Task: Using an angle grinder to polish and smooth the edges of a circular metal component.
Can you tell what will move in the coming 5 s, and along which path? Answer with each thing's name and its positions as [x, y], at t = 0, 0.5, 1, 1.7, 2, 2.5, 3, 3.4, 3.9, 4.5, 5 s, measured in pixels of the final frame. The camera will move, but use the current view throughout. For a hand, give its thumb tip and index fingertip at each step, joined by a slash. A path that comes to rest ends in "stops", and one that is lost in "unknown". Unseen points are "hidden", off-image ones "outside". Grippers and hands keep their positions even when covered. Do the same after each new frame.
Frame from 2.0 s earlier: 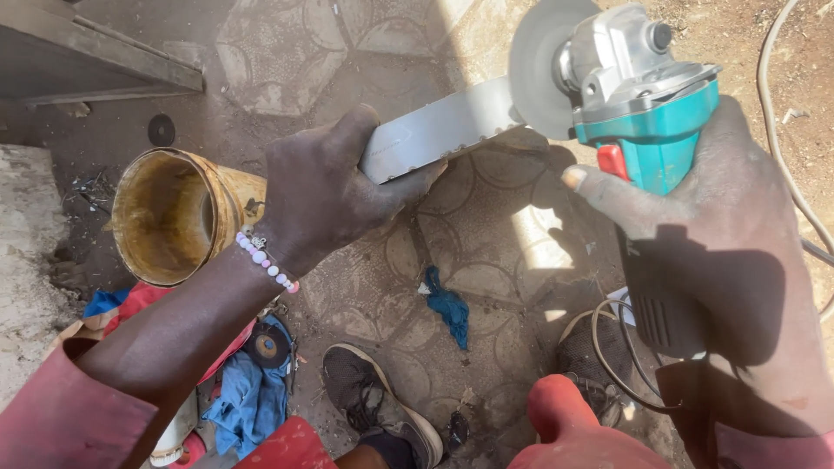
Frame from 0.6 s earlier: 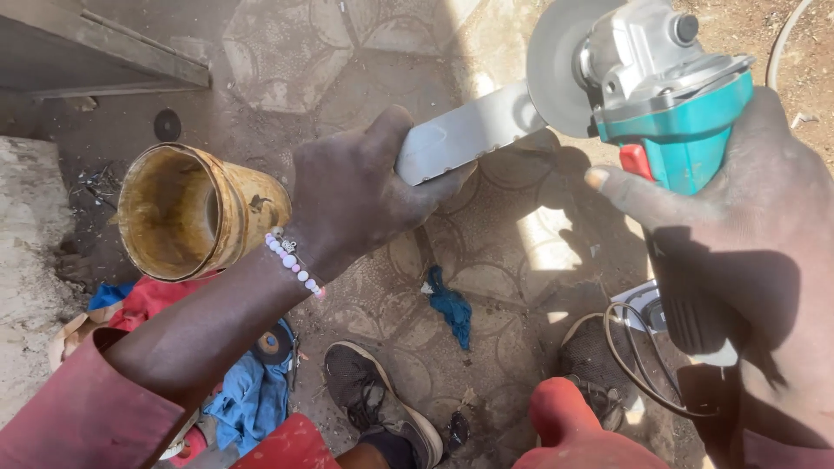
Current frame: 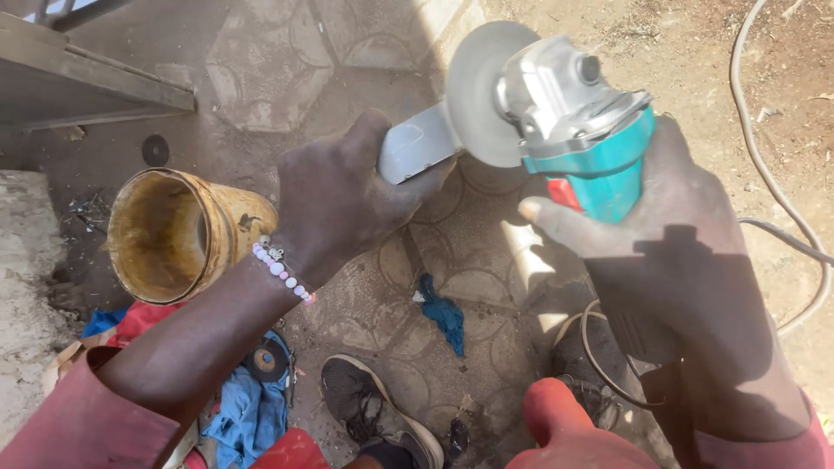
teal angle grinder: [602, 189] [707, 194] [594, 224] [609, 206] [607, 200] [594, 200] [607, 193] [605, 195] [582, 207] [576, 201] [556, 197]
round metal component with welded rim: [450, 137] [446, 175] [402, 162] [409, 164] [405, 163] [407, 165] [410, 159] [410, 158] [405, 156] [393, 152] [378, 155]
left hand: [447, 169]/[385, 148] [381, 224]/[343, 193] [350, 203]/[307, 161] [369, 206]/[309, 180] [368, 209]/[309, 179] [373, 206]/[314, 178] [378, 198]/[318, 178] [385, 192]/[335, 163] [389, 187]/[318, 174] [384, 177]/[314, 174] [372, 164]/[329, 133]
right hand: [532, 208]/[607, 152] [678, 170]/[716, 164] [569, 204]/[564, 196] [558, 204]/[570, 166] [558, 197]/[566, 167] [540, 199]/[561, 145] [559, 196]/[593, 157] [549, 200]/[599, 142] [526, 213]/[563, 139] [523, 204]/[561, 157] [511, 196]/[552, 152]

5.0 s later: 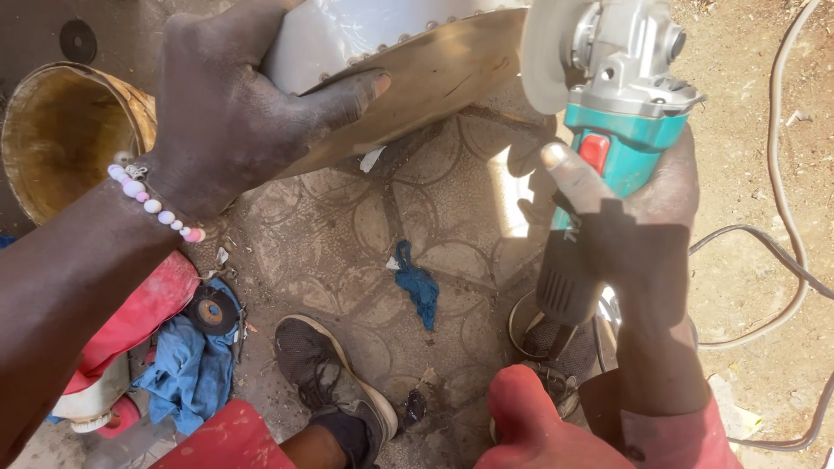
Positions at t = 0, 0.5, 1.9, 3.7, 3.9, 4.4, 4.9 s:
teal angle grinder: [606, 163] [660, 159] [687, 151] [681, 173] [678, 164] [679, 163] [670, 157]
round metal component with welded rim: [391, 72] [415, 70] [445, 84] [436, 99] [436, 94] [436, 84] [436, 81]
left hand: [382, 83]/[328, 28] [388, 103]/[342, 34] [407, 131]/[327, 94] [423, 135]/[400, 60] [427, 134]/[369, 77] [431, 113]/[388, 38] [430, 109]/[373, 56]
right hand: [552, 154]/[610, 106] [606, 152]/[656, 108] [623, 142]/[666, 93] [603, 162]/[677, 88] [598, 150]/[673, 74] [565, 177]/[626, 74] [587, 151]/[671, 67]

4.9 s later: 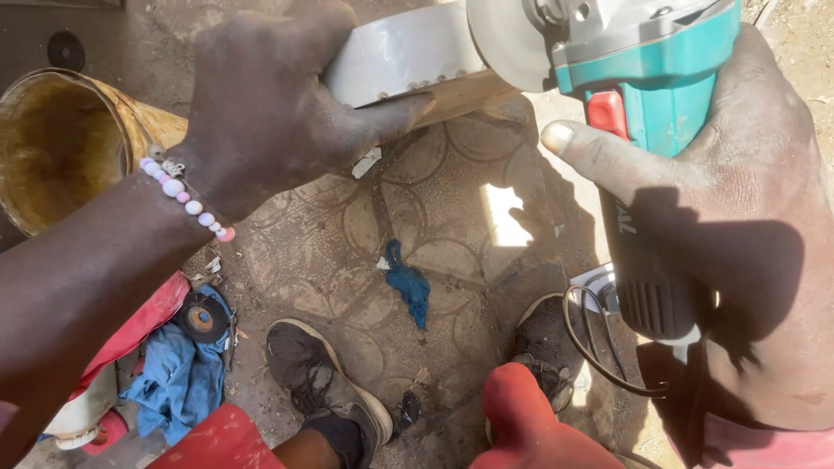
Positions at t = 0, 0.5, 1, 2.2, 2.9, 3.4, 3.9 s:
teal angle grinder: [649, 130] [656, 118] [684, 115] [667, 94] [705, 68] [681, 74] [717, 116]
round metal component with welded rim: [424, 68] [418, 55] [430, 59] [409, 62] [416, 54] [404, 64] [405, 28]
left hand: [418, 95]/[362, 44] [429, 74]/[384, 14] [426, 57]/[358, 0] [414, 48]/outside [428, 33]/[337, 22] [401, 26]/[337, 1] [396, 29]/outside
right hand: [570, 127]/[646, 45] [572, 124]/[645, 49] [596, 98]/[694, 19] [571, 93]/[645, 10] [596, 63]/[669, 10] [574, 50]/[633, 16] [653, 90]/[682, 64]

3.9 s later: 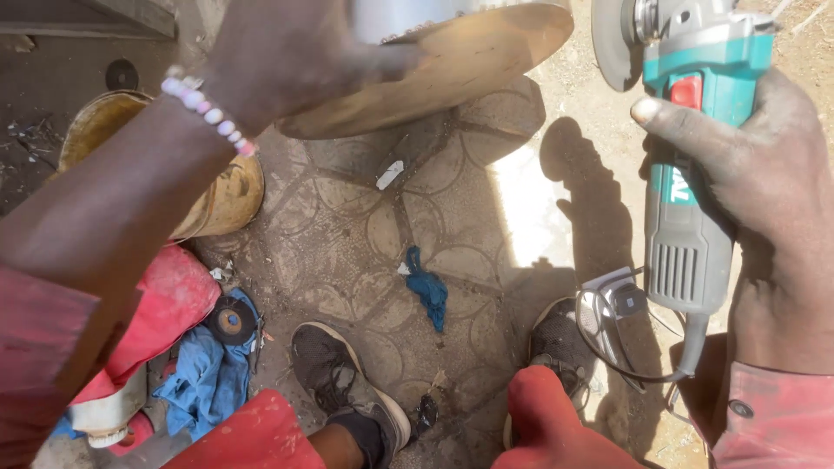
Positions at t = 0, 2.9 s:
teal angle grinder: [697, 130] [694, 74]
right hand: [641, 109]/[665, 88] [617, 33]/[654, 23]

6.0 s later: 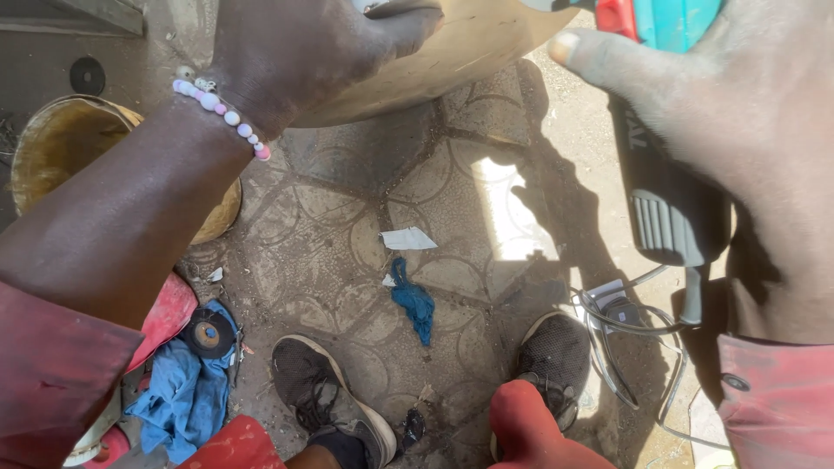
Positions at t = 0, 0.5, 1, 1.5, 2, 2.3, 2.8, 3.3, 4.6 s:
teal angle grinder: hidden [634, 71] [689, 118] [621, 194] [650, 195] [640, 194] [621, 200] [647, 199] [612, 210]
round metal component with welded rim: [424, 52] [442, 30] [461, 8] [459, 5] [455, 3] outside outside outside [424, 25]

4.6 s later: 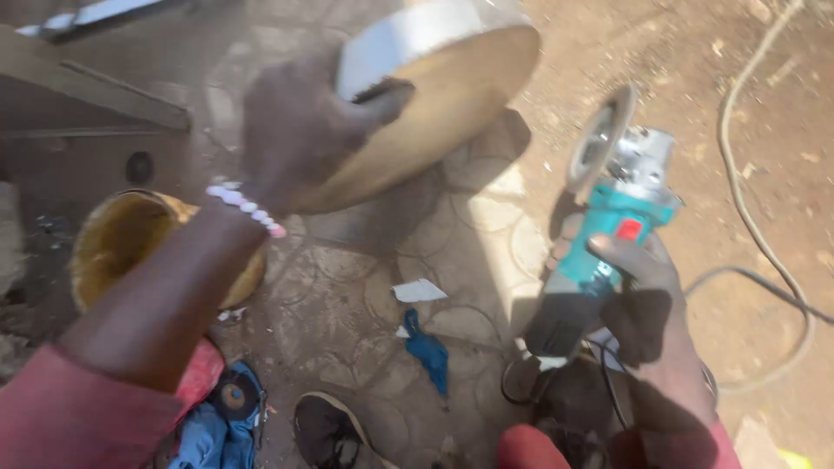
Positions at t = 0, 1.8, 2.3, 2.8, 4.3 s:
teal angle grinder: [603, 254] [689, 233] [692, 231] [662, 230] [496, 66]
round metal component with welded rim: [417, 111] [421, 129] [414, 131] [406, 133] [416, 211]
left hand: [403, 84]/[358, 85] [404, 67]/[357, 92] unknown
right hand: [594, 242]/[571, 229] [684, 224]/[668, 205] [708, 198]/[670, 189] [658, 211]/[641, 202] [460, 64]/outside

